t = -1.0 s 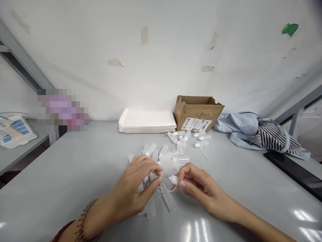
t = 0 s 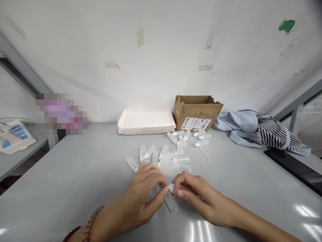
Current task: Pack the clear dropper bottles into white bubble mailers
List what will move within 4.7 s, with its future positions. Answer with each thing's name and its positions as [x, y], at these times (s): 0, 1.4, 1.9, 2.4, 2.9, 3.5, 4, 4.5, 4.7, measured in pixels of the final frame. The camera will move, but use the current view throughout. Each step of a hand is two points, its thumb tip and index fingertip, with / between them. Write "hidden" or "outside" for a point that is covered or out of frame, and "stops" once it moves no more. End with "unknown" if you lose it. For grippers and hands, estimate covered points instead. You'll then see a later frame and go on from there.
clear dropper bottle: [180, 148] [197, 153] [189, 164] [182, 172] [178, 180] [178, 179] [178, 180] [180, 182] [180, 183]
left hand: [164, 188]/[167, 195] [147, 162]/[138, 181] [158, 177]/[164, 165] [157, 175]/[163, 176] [159, 180]/[166, 179] [160, 180]/[168, 180] [160, 181]/[167, 183] [161, 184]/[167, 187] [161, 183]/[167, 188]
right hand: [180, 192]/[178, 199] [188, 152]/[191, 155] [195, 161]/[188, 163] [187, 167]/[184, 169] [182, 174]/[181, 178] [183, 176]/[181, 178] [183, 175]/[182, 178] [182, 177]/[183, 180] [182, 178]/[183, 182]

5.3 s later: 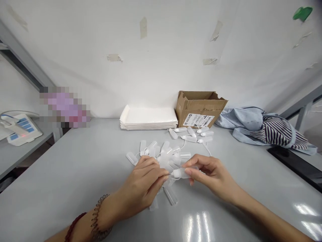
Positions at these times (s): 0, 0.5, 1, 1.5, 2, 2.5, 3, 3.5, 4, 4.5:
clear dropper bottle: [181, 173] [182, 172] [181, 175] [180, 177] [179, 178] [182, 176] [166, 157] [159, 145] hidden hidden
clear dropper bottle: [205, 140] [205, 140] [205, 140] [205, 140] [205, 140] [205, 140] [205, 140] [205, 141] [209, 137] [189, 162]
left hand: [164, 175]/[171, 177] [162, 174]/[168, 178] [163, 177]/[168, 182] [164, 178]/[169, 184] [165, 178]/[168, 186] [164, 179]/[169, 184] [156, 165]/[158, 171] [145, 152]/[144, 161] [134, 143]/[132, 159] [167, 182]/[170, 186]
right hand: [184, 170]/[183, 173] [185, 168]/[185, 173] [184, 171]/[182, 174] [181, 172]/[180, 177] [180, 172]/[180, 178] [185, 171]/[183, 175] [205, 138]/[201, 141] [208, 141]/[201, 140] [209, 138]/[203, 132] [186, 167]/[183, 158]

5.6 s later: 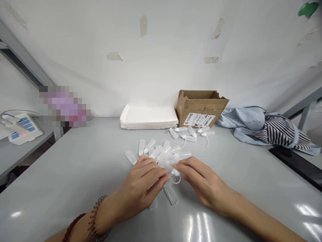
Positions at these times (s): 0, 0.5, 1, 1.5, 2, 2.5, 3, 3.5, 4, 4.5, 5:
clear dropper bottle: [178, 170] [179, 170] [177, 172] [178, 170] [177, 174] [175, 176] [177, 169] [176, 175] [175, 176] [177, 170] [175, 175]
left hand: [165, 175]/[171, 176] [166, 175]/[168, 180] [165, 176]/[168, 182] [163, 175]/[169, 179] [163, 177]/[170, 185] [164, 178]/[170, 185] [163, 173]/[168, 177] [163, 178]/[168, 186] [165, 178]/[169, 185] [163, 175]/[168, 175] [164, 176]/[168, 183]
right hand: [188, 176]/[172, 169] [190, 181]/[175, 170] [185, 182]/[173, 174] [193, 175]/[174, 168] [192, 179]/[172, 173] [190, 181]/[171, 174] [192, 175]/[173, 167] [188, 182]/[171, 173] [189, 182]/[171, 173] [191, 176]/[174, 168] [189, 179]/[172, 174]

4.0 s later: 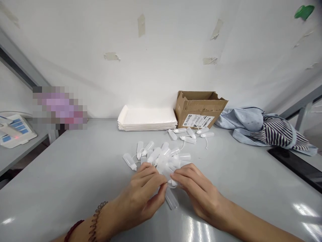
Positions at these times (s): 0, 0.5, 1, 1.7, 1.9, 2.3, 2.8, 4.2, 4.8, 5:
clear dropper bottle: [175, 181] [177, 174] [175, 179] [174, 183] [174, 179] [174, 179] [174, 180] hidden hidden hidden
clear dropper bottle: [207, 134] [207, 134] [207, 134] [207, 134] [207, 134] [207, 134] [207, 134] [207, 138] [200, 159] [203, 153]
left hand: [164, 182]/[169, 189] [163, 179]/[167, 179] [163, 180]/[168, 188] [162, 185]/[167, 194] [162, 184]/[168, 189] [162, 183]/[169, 188] [163, 183]/[169, 189] [151, 161]/[153, 147] stops
right hand: [189, 185]/[171, 177] [191, 179]/[173, 172] [189, 182]/[171, 178] [188, 185]/[170, 182] [189, 183]/[170, 179] [190, 183]/[170, 180] [187, 184]/[170, 179] [207, 139]/[203, 138] [196, 152]/[202, 153] [200, 152]/[199, 152]

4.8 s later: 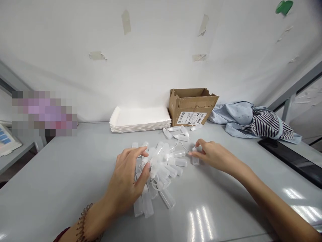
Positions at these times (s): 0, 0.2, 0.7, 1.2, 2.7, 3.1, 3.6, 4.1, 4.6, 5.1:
clear dropper bottle: [195, 156] [197, 149] [183, 159] [177, 162] [171, 173] [172, 175] [170, 176] [171, 175] [171, 178] [172, 181]
left hand: [146, 163]/[147, 149] [145, 163]/[147, 148] [159, 178]/[161, 168] [155, 175]/[160, 177] [156, 175]/[163, 176] [157, 175]/[164, 178] [154, 178]/[164, 182] [155, 175]/[161, 178] [155, 180]/[163, 182] [155, 179]/[164, 186]
right hand: [191, 149]/[196, 149] [195, 149]/[194, 148] [181, 162]/[177, 148] [178, 168]/[174, 153] [177, 179]/[169, 170] [179, 179]/[169, 172] [178, 183]/[167, 174] [179, 181]/[170, 171] [181, 182]/[169, 176] [183, 183]/[168, 179]

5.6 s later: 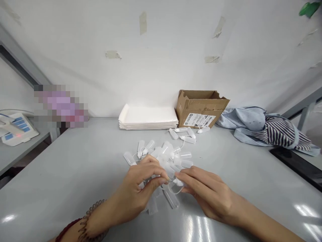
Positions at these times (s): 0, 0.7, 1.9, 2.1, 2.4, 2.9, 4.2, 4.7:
clear dropper bottle: [180, 180] [180, 178] [178, 182] [182, 162] [184, 159] [192, 170] hidden hidden
clear dropper bottle: [203, 130] [203, 130] [203, 130] [203, 130] [203, 130] [205, 130] [184, 169] [189, 178]
left hand: [164, 174]/[169, 184] [164, 177]/[168, 186] [165, 183]/[173, 186] [161, 172]/[167, 166] [157, 164]/[162, 161] [147, 151]/[150, 152] [159, 167]/[165, 164] [164, 172]/[166, 174]
right hand: [191, 182]/[176, 176] [188, 183]/[176, 176] [185, 186]/[174, 178] [184, 169]/[177, 160] [183, 161]/[181, 154] [204, 135]/[201, 130] [182, 175]/[178, 174] [179, 178]/[176, 185]

